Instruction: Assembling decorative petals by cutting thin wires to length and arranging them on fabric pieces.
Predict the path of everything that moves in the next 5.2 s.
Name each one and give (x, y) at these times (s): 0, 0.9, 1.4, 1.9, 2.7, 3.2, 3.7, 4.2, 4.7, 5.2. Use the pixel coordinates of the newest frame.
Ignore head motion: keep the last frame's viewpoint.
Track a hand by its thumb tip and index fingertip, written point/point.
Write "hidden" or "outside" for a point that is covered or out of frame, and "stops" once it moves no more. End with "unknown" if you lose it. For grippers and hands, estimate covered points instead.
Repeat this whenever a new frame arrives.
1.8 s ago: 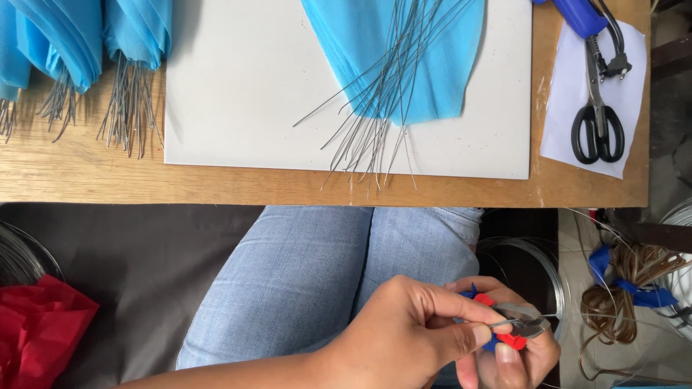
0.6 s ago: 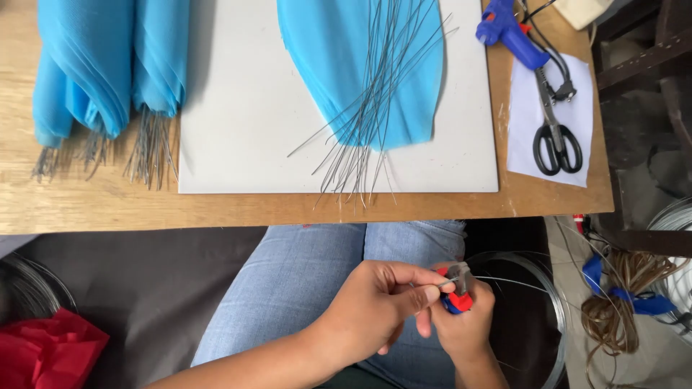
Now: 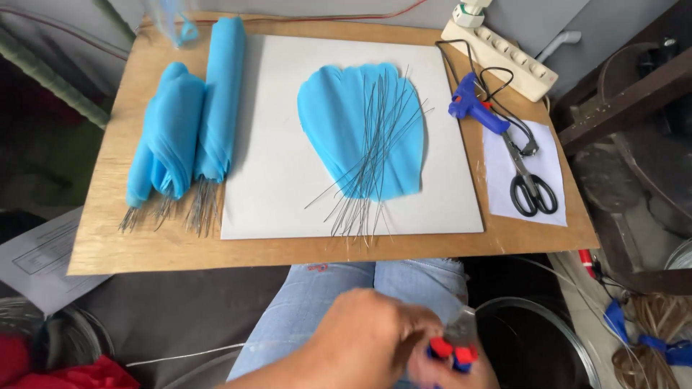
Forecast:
red and blue pliers: (454, 348) (415, 322) (391, 317) (449, 203) (464, 196) stops
thin cut wire pair: (205, 351) (311, 152) stops
thin cut wire pair: hidden (500, 319) (460, 299) (440, 287) (358, 256) (377, 286) (376, 293) (364, 289) (364, 279) (372, 290)
left hand: (418, 338)/(440, 340) (327, 223)/(331, 232) (389, 286)/(382, 300) (363, 244)/(372, 244) (346, 233)/(355, 228) (387, 273)/(384, 247) (378, 268)/(377, 257) (362, 251)/(363, 247) (358, 241)/(360, 236) (372, 255)/(369, 241)
right hand: (419, 363)/(427, 346) (396, 324)/(409, 332) (377, 312)/(387, 322) (428, 208)/(459, 197) (431, 314)/(404, 285) (397, 321)/(376, 303) (385, 321)/(363, 317) (380, 327)/(359, 317) (388, 325)/(369, 291) (391, 317)/(372, 320)

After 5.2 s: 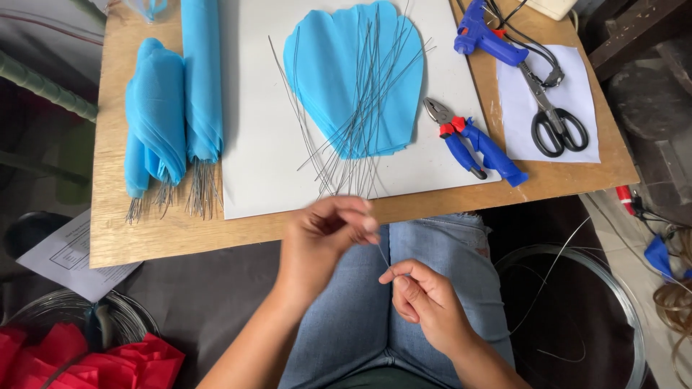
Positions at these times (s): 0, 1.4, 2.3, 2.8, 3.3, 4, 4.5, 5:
thin cut wire pair: (382, 253) (377, 245) (375, 238) (376, 239) (394, 233) (389, 230) (382, 231) (380, 241)
left hand: (370, 219)/(366, 204) (365, 218)/(359, 212) (360, 209)/(353, 207) (365, 213)/(359, 209) (406, 256)/(397, 248) (399, 249)/(395, 241) (387, 233)/(382, 227) (366, 217)/(365, 213)
right hand: (400, 279)/(382, 283) (407, 288)/(383, 274) (420, 303)/(398, 278) (427, 304)/(403, 282) (423, 291)/(406, 283) (416, 303)/(397, 286) (417, 315)/(395, 304) (422, 314)/(398, 298)

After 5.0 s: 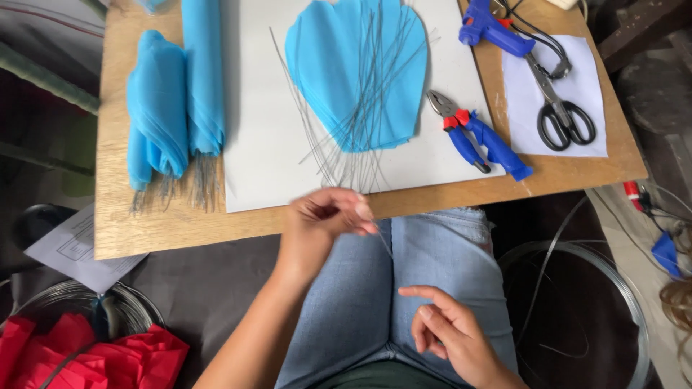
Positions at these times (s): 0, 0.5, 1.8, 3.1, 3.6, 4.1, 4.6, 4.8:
thin cut wire pair: (298, 109) (298, 109) (275, 128) (269, 121) stops
thin cut wire pair: (381, 236) (415, 174) (411, 173) (420, 227) (390, 238) (372, 239) (382, 253) (399, 251)
left hand: (367, 212)/(365, 208) (269, 108)/(277, 111) (286, 98)/(280, 98) (425, 262)/(421, 263) (379, 227)/(379, 224) (345, 202)/(356, 198) (362, 220)/(372, 217) (383, 234)/(396, 231)
right hand: (422, 309)/(399, 293) (440, 229)/(425, 221) (436, 230)/(424, 223) (435, 255)/(427, 250) (420, 275)/(410, 267) (411, 290)/(401, 281) (427, 267)/(417, 262) (414, 205)/(395, 190)

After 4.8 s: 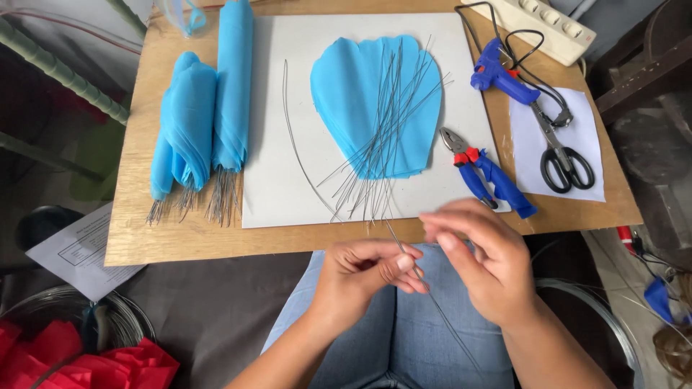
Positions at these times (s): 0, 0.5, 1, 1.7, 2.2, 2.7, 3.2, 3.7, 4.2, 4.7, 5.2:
thin cut wire pair: (422, 279) (414, 260) (413, 260) (413, 262) (418, 260) (416, 265) (399, 253) (415, 242) (374, 230) (357, 213) (339, 212)
left hand: (408, 261)/(419, 259) (415, 259)/(425, 266) (410, 253)/(420, 264) (399, 240)/(407, 243) (409, 256)/(414, 243) (429, 283)/(428, 293) (408, 254)/(407, 271) (438, 300)/(439, 302) (414, 268)/(416, 280) (403, 258)/(404, 260) (386, 256)/(388, 264)
right hand: (442, 236)/(424, 220) (407, 220)/(391, 217) (407, 219)/(387, 217) (420, 283)/(421, 273) (420, 270)/(421, 273) (423, 258)/(416, 245) (416, 286)/(418, 288) (423, 265)/(425, 272) (430, 277)/(423, 260) (417, 296)/(415, 292) (426, 305)/(430, 306)

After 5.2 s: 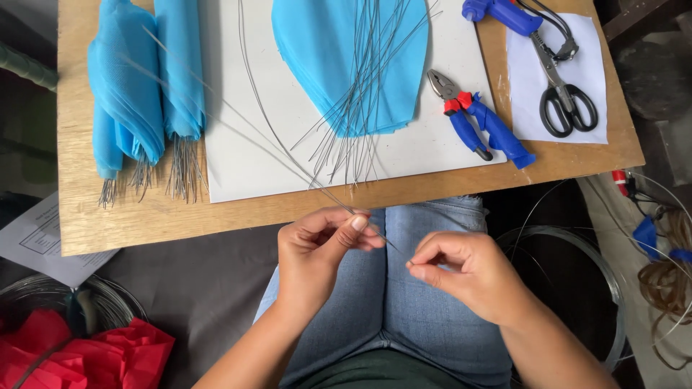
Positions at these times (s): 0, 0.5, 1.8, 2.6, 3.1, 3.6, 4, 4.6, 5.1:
red and blue pliers: (472, 117) (472, 117) (461, 105) (466, 269) (480, 275) (491, 278) (464, 262) (479, 277) (454, 265)
thin cut wire pair: (308, 178) (256, 307) (378, 246) (414, 222) (413, 214) (404, 211) (315, 243) (304, 233) (300, 238)
long silver wire from coil: hidden hidden (552, 245) (504, 217) (512, 223) (508, 227) (490, 226) (483, 238) (494, 247)
left hand: (364, 226)/(367, 234) (405, 280)/(409, 284) (416, 258)/(425, 262) (430, 242)/(440, 245) (443, 248)/(454, 251) (442, 251)/(456, 254) (428, 248)/(431, 266) (423, 262)/(441, 248) (444, 274)/(445, 259)
right hand: (412, 272)/(416, 273) (434, 274)/(444, 280) (466, 133)/(484, 124) (506, 307)/(481, 290) (529, 308)/(507, 324) (543, 312)/(521, 313) (505, 298)/(481, 301) (514, 311)/(501, 320) (497, 307)/(490, 289)

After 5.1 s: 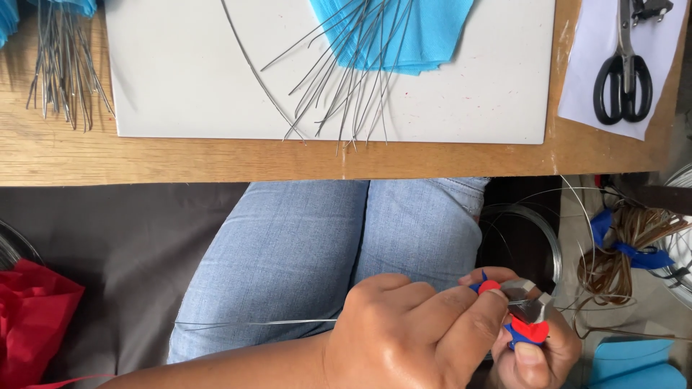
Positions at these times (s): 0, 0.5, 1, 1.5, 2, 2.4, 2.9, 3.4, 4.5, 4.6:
red and blue pliers: (516, 312) (509, 308) (506, 305) (495, 294) (460, 289) (474, 297) (498, 304) (456, 312) (660, 131) (660, 131)
thin cut wire pair: (308, 321) (308, 321) (307, 341) (291, 372) outside outside (421, 250) outside stops
long silver wire from coil: (584, 297) (578, 288) (573, 296) (567, 304) (581, 288) (563, 321) (555, 278) (516, 277) (374, 214) (368, 217)
left hand: (504, 327)/(499, 295) (479, 303)/(492, 290) (491, 317)/(511, 324) (498, 323)/(491, 299) (431, 294)/(458, 293) (447, 296)/(451, 300) (411, 309)/(419, 330) (469, 286)/(492, 239) (311, 26)/(365, 22) outside
right hand: (530, 346)/(523, 319) (511, 316)/(465, 280) (471, 295)/(461, 277) (487, 294)/(442, 268) (409, 272)/(425, 271) (430, 265)/(439, 253) (443, 269)/(447, 259) (403, 271)/(402, 254) (389, 329)/(360, 298) (479, 377)/(448, 383)

